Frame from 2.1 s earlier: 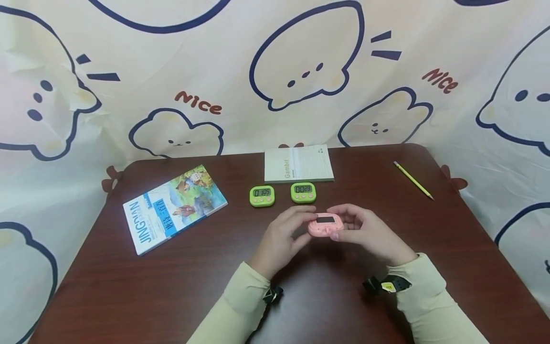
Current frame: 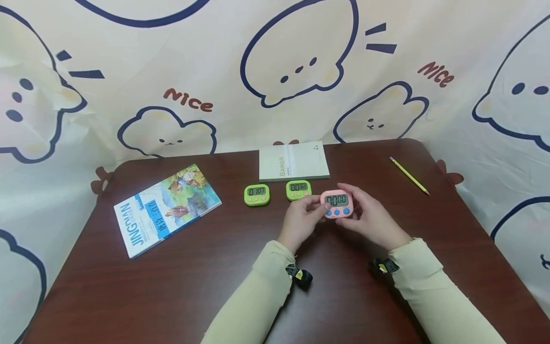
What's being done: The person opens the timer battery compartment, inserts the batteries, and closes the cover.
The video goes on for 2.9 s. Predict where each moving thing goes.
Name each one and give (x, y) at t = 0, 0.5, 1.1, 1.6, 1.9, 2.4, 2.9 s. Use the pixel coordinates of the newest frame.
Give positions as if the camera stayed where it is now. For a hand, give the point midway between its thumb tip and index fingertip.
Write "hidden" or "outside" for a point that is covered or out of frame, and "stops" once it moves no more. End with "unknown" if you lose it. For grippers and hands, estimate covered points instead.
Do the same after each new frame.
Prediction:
pink digital timer: (337, 204) (339, 199) (345, 192) (347, 189) (345, 188) stops
left hand: (323, 202) (315, 207) (325, 202) (337, 201) (337, 200) stops
right hand: (332, 205) (335, 201) (341, 192) (346, 190) (344, 189) stops

